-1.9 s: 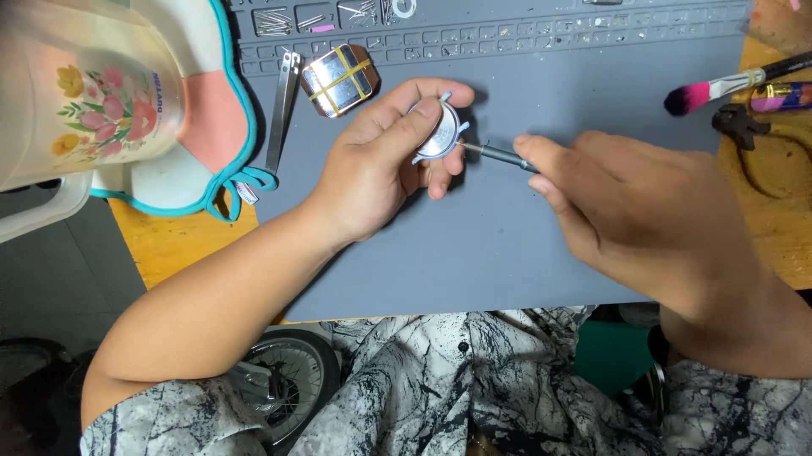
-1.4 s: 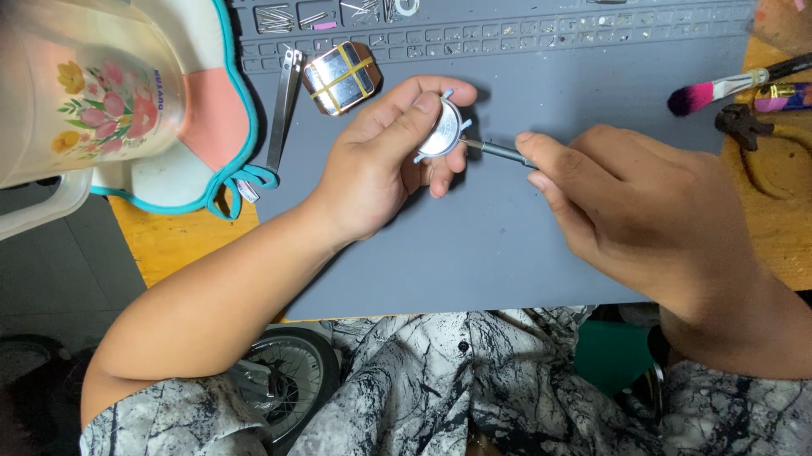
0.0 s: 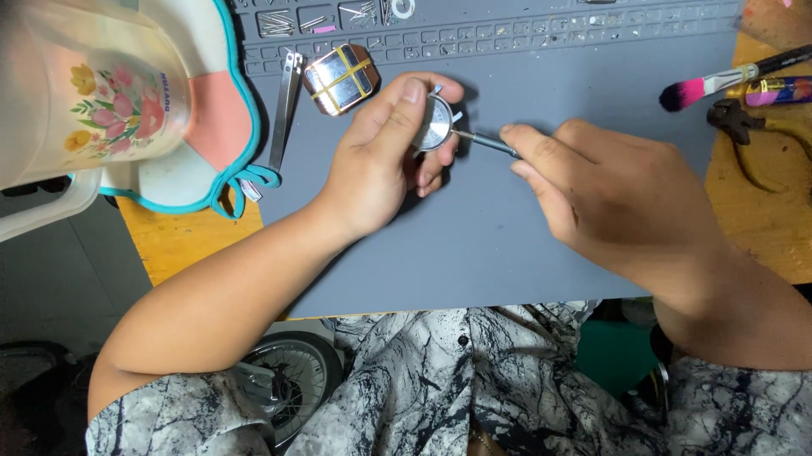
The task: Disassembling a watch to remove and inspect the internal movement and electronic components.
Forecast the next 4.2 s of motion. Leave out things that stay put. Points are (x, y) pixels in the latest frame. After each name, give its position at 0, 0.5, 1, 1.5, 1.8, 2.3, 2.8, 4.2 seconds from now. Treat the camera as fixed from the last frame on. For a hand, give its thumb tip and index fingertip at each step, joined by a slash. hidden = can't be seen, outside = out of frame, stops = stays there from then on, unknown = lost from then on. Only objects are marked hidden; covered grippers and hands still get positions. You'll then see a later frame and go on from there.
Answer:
light blue watch case: (435, 122) (442, 129) (450, 122) (447, 119) (445, 122) (441, 125) (451, 124) (444, 129)
dark precision screwdriver: (510, 151) (533, 133) (528, 152) (527, 151) (527, 154) (518, 158) (537, 142) (520, 160)
left hand: (418, 86)/(458, 99) (444, 107)/(467, 103) (446, 109)/(468, 87) (445, 107)/(464, 85) (445, 109)/(463, 91) (447, 116)/(462, 91) (449, 111)/(477, 75) (450, 120)/(475, 91)
right hand: (531, 160)/(511, 141) (562, 149)/(546, 129) (554, 161)/(536, 148) (555, 159)/(538, 150) (548, 160)/(534, 149) (539, 164)/(524, 149) (567, 153)/(551, 134) (541, 168)/(529, 153)

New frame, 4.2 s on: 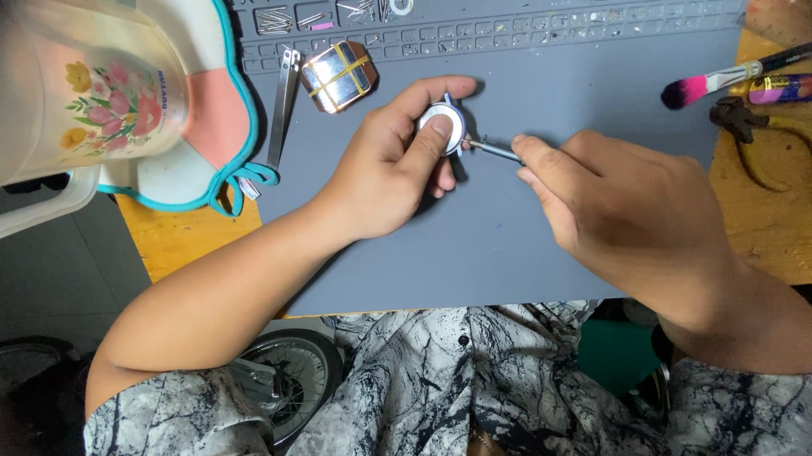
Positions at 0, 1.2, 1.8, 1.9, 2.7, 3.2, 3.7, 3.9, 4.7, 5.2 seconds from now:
light blue watch case: (443, 127) (445, 133) (447, 131) (451, 132) (465, 140) (484, 133) (478, 138) (433, 114) (451, 105) (457, 112)
dark precision screwdriver: (520, 158) (521, 161) (529, 152) (532, 154) (526, 160) (524, 163) (520, 159) (588, 89) (568, 111) (540, 125)
round silver watch back: (440, 128) (441, 133) (444, 131) (449, 132) (444, 143) (469, 144) (537, 92) (567, 69) (562, 82) (562, 82)
white plastic spacer ring: hidden hidden hidden hidden (470, 139) (487, 131) (479, 137) (433, 114) (451, 107) (457, 113)
small watch movement: hidden hidden hidden hidden hidden hidden (478, 139) (433, 114) (451, 108) (457, 116)
left hand: (449, 117)/(474, 88) (449, 114)/(471, 102) (453, 124)/(465, 103) (457, 125)/(476, 92) (463, 138)/(494, 97) (450, 123)/(490, 85) (395, 104)/(488, 91) (384, 91)/(439, 63) (446, 128)/(453, 52) (459, 133)/(466, 63)
right hand: (541, 166)/(528, 151) (544, 173)/(530, 155) (558, 162)/(544, 153) (558, 159)/(544, 150) (550, 166)/(533, 156) (494, 167)/(513, 129) (500, 172)/(521, 161) (570, 89)/(603, 96) (569, 126)/(559, 91) (555, 131)/(545, 113)

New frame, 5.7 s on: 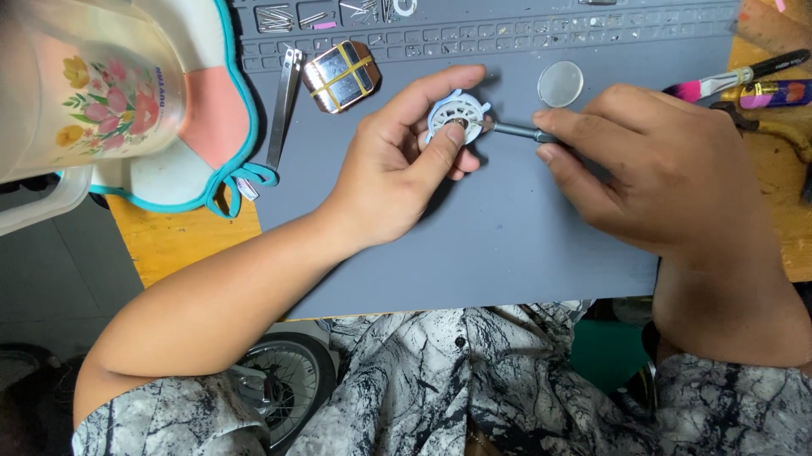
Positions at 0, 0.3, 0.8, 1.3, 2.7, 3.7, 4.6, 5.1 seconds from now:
light blue watch case: (457, 119) (458, 108) (472, 105) (467, 108) (463, 100) (472, 112) hidden hidden
dark precision screwdriver: (540, 136) (539, 140) (529, 131) (519, 154) (539, 136) (546, 133) (566, 107) (552, 118)
white plastic spacer ring: (455, 123) (449, 129) (467, 133) (479, 148) (536, 104) stops
blue patterned watch dial: hidden (459, 105) (473, 101) (467, 106) (466, 108) (491, 154) (511, 162) (502, 181)
small watch movement: (457, 124) (458, 109) (473, 107) (468, 108) (468, 109) hidden (516, 164) (504, 179)
left hand: (463, 131)/(476, 74) (457, 132)/(470, 57) (448, 155)/(465, 53) (449, 152)/(465, 53) (444, 118)/(456, 53) (453, 137)/(468, 65) (484, 200)/(513, 142) (490, 218)/(520, 147)
right hand: (551, 144)/(540, 122) (551, 150)/(539, 128) (487, 155)/(512, 109) (496, 167)/(496, 138) (542, 149)/(529, 116) (525, 142)/(527, 143) (525, 174)/(537, 162) (524, 177)/(520, 170)

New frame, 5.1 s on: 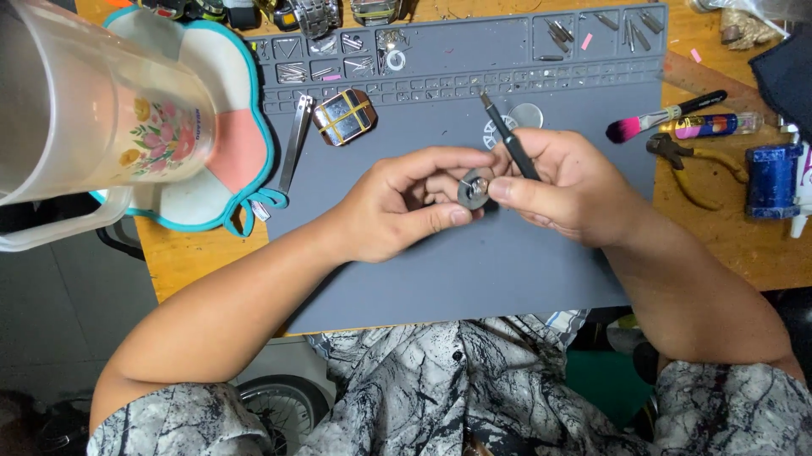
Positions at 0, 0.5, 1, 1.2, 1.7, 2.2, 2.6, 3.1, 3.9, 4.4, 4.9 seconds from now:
dark precision screwdriver: (510, 139) (512, 168) (505, 164) (508, 163) (514, 168) (554, 151) (511, 177) (502, 183) (524, 131) (537, 137) (538, 133)
blue patterned watch dial: (475, 189) (428, 115) (439, 123) (443, 126) (456, 140) (460, 147) (476, 178) (475, 179) (461, 156) (474, 178) (514, 156)
small watch movement: (476, 187) (427, 117) (437, 129) (441, 132) (451, 147) (459, 153) (477, 182) (477, 185) (511, 145) stops
left hand: (465, 217)/(486, 160) (421, 147)/(426, 87) (429, 154)/(440, 104) (432, 157)/(444, 106) (446, 175)/(454, 125) (445, 178)/(466, 126) (464, 208)/(476, 163) (469, 212)/(470, 163) (453, 187)/(460, 130) (475, 203)/(477, 159) (423, 176)/(420, 160)
right hand: (492, 186)/(490, 182) (520, 179)/(504, 154) (529, 171)/(508, 149) (532, 172)/(511, 150) (530, 172)/(511, 150) (527, 164)/(536, 149) (481, 198)/(485, 158) (481, 193)/(486, 162) (507, 159)/(526, 119) (502, 182)/(501, 158) (528, 149)/(532, 135)

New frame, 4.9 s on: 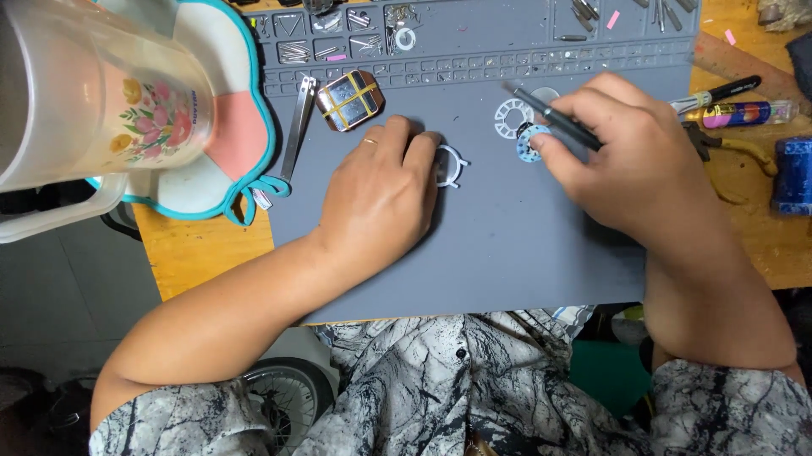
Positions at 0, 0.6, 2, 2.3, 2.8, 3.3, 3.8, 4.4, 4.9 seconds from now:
light blue watch case: (444, 166) (458, 174) (457, 179) (461, 176) (467, 186) (529, 135) (489, 185) (491, 178) (478, 180)
dark precision screwdriver: (556, 118) (487, 164) (471, 175) (477, 169) (489, 184) (572, 139) (556, 165) (622, 117) (623, 157)
blue patterned watch dial: (533, 143) (546, 143) stops
left hand: (431, 163)/(428, 146) (440, 171)/(429, 168) (446, 181)/(421, 197) (451, 180)/(424, 194) (446, 187)/(426, 188) (464, 171)/(462, 151) (454, 168)/(468, 124) (495, 201)/(488, 156) (482, 205)/(473, 158)
right hand: (545, 136)/(549, 120) (485, 170)/(488, 168) (476, 177)/(486, 172) (482, 171)/(487, 164) (487, 183)/(487, 172) (548, 153)/(555, 137) (527, 173)/(522, 149) (606, 141)/(635, 117) (531, 164)/(564, 133)

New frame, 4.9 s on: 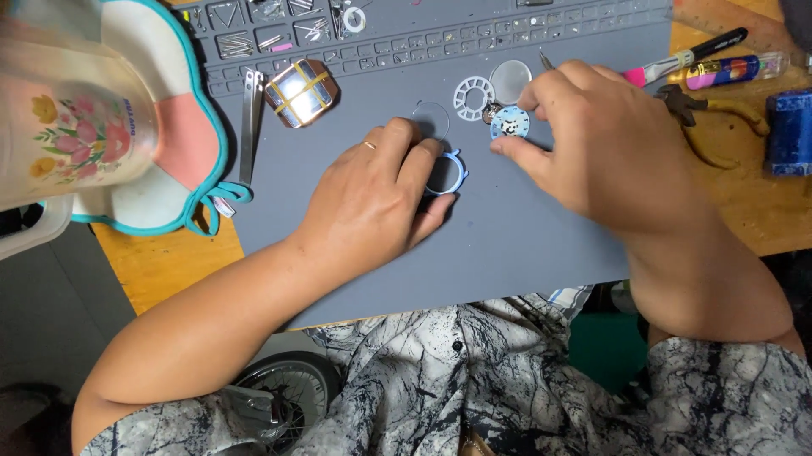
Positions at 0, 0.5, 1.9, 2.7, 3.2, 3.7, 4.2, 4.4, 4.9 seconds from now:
blue patterned watch dial: (510, 124) (517, 113) (497, 83) (497, 83) (497, 83) (497, 83) (497, 83) hidden hidden
rubber-banded rectangular watch body: (301, 92) (301, 92) (390, 109) (387, 92) (414, 116) (422, 120) (417, 117) (417, 114) (420, 120)
left hand: (449, 198)/(434, 149) (447, 198)/(439, 143) (354, 124)/(389, 56) (354, 117)/(380, 44) (398, 166)/(398, 73) (412, 169)/(410, 82) (399, 162)/(401, 77) (394, 158)/(397, 75) (387, 157)/(411, 74)
right hand: (500, 149)/(532, 113) (527, 116)/(535, 94) unknown

